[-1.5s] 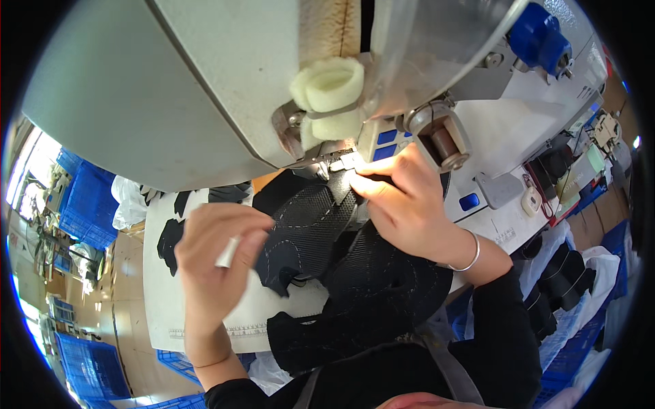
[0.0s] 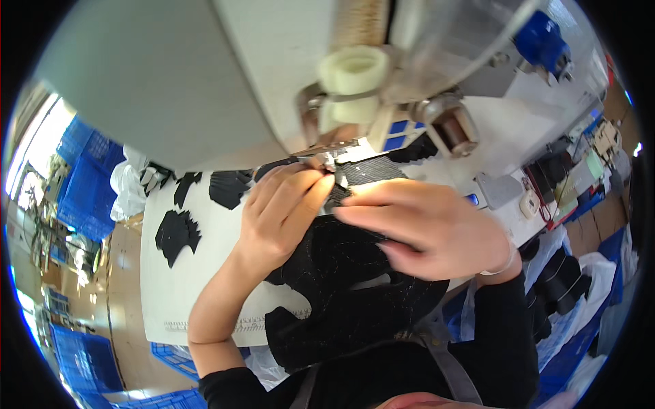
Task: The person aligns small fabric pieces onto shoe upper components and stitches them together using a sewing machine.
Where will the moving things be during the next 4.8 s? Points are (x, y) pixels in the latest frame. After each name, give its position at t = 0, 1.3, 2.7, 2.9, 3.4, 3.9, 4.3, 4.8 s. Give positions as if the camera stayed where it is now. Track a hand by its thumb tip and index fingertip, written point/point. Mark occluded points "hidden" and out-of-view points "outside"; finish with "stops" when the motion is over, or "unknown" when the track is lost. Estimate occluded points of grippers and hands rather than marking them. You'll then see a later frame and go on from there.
black mesh shoe upper: (343, 194) (333, 215) (363, 200) (366, 195) (365, 196) (365, 194) (366, 195) (358, 196)
curved black fabric strip: hidden hidden (330, 225) (333, 224) (327, 238) (337, 241) (337, 242) (321, 249)
left hand: (313, 205)/(323, 178) (304, 215)/(312, 196) (331, 234)/(338, 213) (331, 231)/(338, 210) (329, 206)/(308, 166) (336, 202)/(317, 201) (336, 190)/(319, 206) (331, 186)/(327, 189)
right hand: (392, 239)/(361, 222) (374, 221)/(367, 214) (349, 261)/(342, 247) (349, 259)/(341, 250) (355, 237)/(357, 260) (365, 233)/(366, 261) (363, 236)/(363, 264) (351, 239)/(354, 271)

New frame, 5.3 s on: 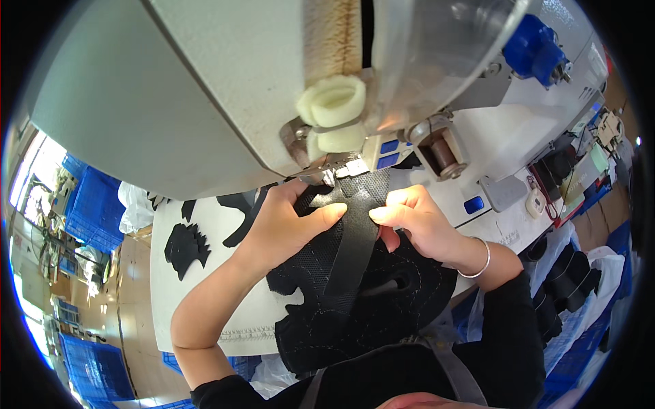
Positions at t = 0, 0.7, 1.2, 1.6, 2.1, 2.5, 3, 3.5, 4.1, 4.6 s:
black mesh shoe upper: (343, 210) (337, 197) (343, 192) (340, 195) (304, 183) (254, 217) (225, 208) (249, 186) hidden hidden
black mesh shoe upper: (381, 307) (381, 307) (381, 307) (381, 307) (381, 307) (381, 307) (381, 307) (381, 307) (381, 307) (336, 310)
curved black fabric strip: (355, 240) (342, 209) (323, 197) hidden hidden hidden hidden hidden hidden hidden
small black fabric piece: hidden hidden hidden hidden hidden hidden hidden hidden (201, 251) (185, 278)
left hand: (341, 208)/(335, 198) (325, 233)/(320, 212) (317, 223)/(331, 201) (299, 204)/(316, 199) (299, 215)/(313, 197) (312, 215)/(321, 195) (285, 180)/(289, 176) (261, 172)/(261, 165) (204, 236)/(196, 228) (184, 271)/(178, 265)
right hand: (372, 214)/(379, 234) (354, 206)/(356, 231) (382, 209)/(375, 196) (377, 217)/(371, 209) (378, 221)/(374, 207) (390, 193)/(386, 181) (404, 179)/(371, 151) (401, 89)/(399, 80) (423, 174)/(406, 151) (410, 263)/(403, 224)

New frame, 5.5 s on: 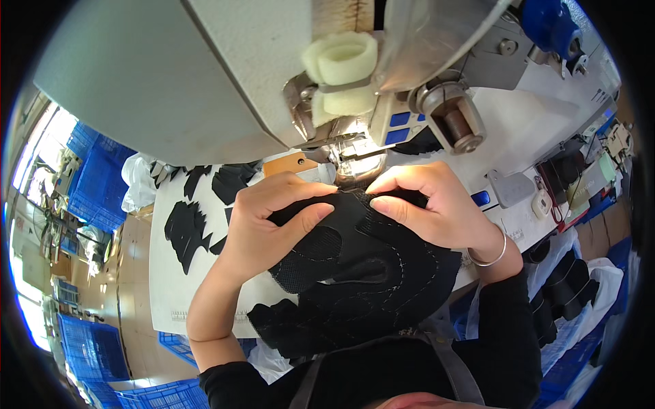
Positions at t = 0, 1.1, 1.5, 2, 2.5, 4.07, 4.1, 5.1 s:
black mesh shoe upper: (374, 251) (356, 233) (352, 230) (346, 213) (327, 225) (367, 185) (367, 185) (355, 205)
small black fabric piece: (343, 215) (313, 188) (318, 184) (309, 176) (326, 185) (339, 174) (340, 174) (291, 164)
left hand: (326, 211)/(328, 189) (294, 169)/(293, 155) (300, 208)/(321, 187) (316, 215)/(329, 180) (310, 230)/(300, 177) (318, 213)/(327, 184) (314, 211)/(325, 185) (321, 202)/(333, 177)
right hand: (374, 207)/(374, 197) (370, 161)/(367, 155) (370, 184)/(370, 167) (367, 218)/(363, 179) (402, 182)/(380, 173) (357, 206)/(358, 193) (356, 204)/(356, 193) (414, 245)/(378, 220)

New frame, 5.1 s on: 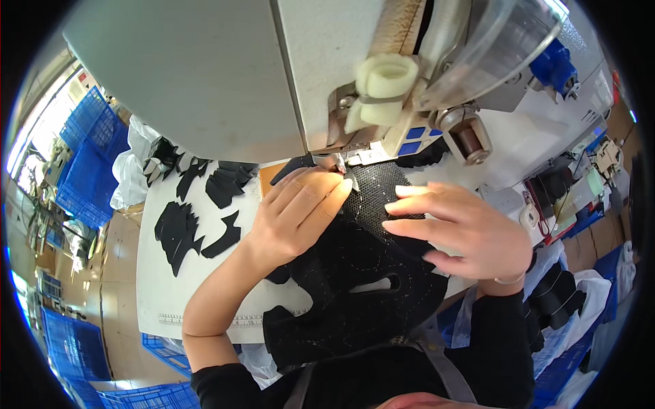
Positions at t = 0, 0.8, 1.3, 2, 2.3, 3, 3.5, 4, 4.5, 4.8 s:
black mesh shoe upper: (363, 210) (355, 198) (334, 215) (329, 215) (361, 207) (373, 200) (361, 205) (347, 207) (343, 207) (337, 199)
curved black fabric strip: (225, 240) (225, 240) (237, 229) (254, 213) (321, 247) (344, 232) (323, 253) (355, 234) (356, 224) (344, 214)
left hand: (325, 207)/(340, 182) (315, 188)/(318, 172) (305, 211)/(314, 193) (246, 224)/(238, 200) (324, 238)/(333, 224) (332, 232)/(327, 198) (337, 192)/(304, 204) (340, 187)/(342, 195) (342, 174)/(334, 175) (318, 188)/(299, 166)
right hand: (415, 251)/(383, 225) (365, 216)/(365, 210) (369, 218)/(371, 214) (370, 291)/(364, 291) (352, 277)/(352, 262) (358, 239)/(355, 262) (355, 252)/(357, 279) (379, 213)/(382, 237) (375, 188)/(377, 212) (369, 191)/(372, 216)

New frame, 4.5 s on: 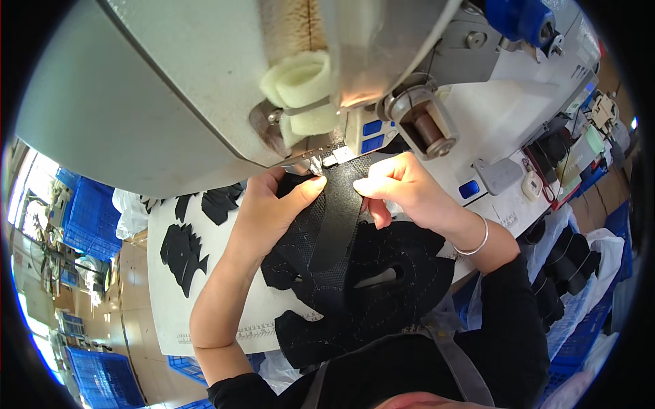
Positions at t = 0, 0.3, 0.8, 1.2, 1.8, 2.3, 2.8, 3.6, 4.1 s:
black mesh shoe upper: (327, 210) (320, 202) (335, 179) (334, 185) (269, 207) (282, 173) hidden hidden hidden
black mesh shoe upper: (379, 299) (379, 299) (379, 299) (379, 299) (379, 299) (379, 299) (379, 299) (338, 309) (324, 297)
curved black fabric strip: (336, 230) (322, 222) (306, 188) hidden hidden hidden hidden hidden hidden
small black fabric piece: hidden hidden hidden hidden hidden hidden (185, 276) (195, 268) (239, 275)
left hand: (320, 177)/(315, 177) (299, 194)/(277, 175) (310, 223)/(320, 196) (293, 198)/(309, 193) (313, 228)/(321, 198) (272, 185)/(281, 173) (251, 191)/(248, 185) (198, 277)/(186, 272) (257, 272)/(250, 262)
right hand: (356, 185)/(363, 210) (350, 190)/(359, 214) (372, 219)/(366, 215) (371, 199)/(362, 190) (372, 204)/(367, 191) (363, 127)/(357, 109) (403, 131)/(400, 120) (406, 256)/(395, 219) (382, 238)/(389, 218)

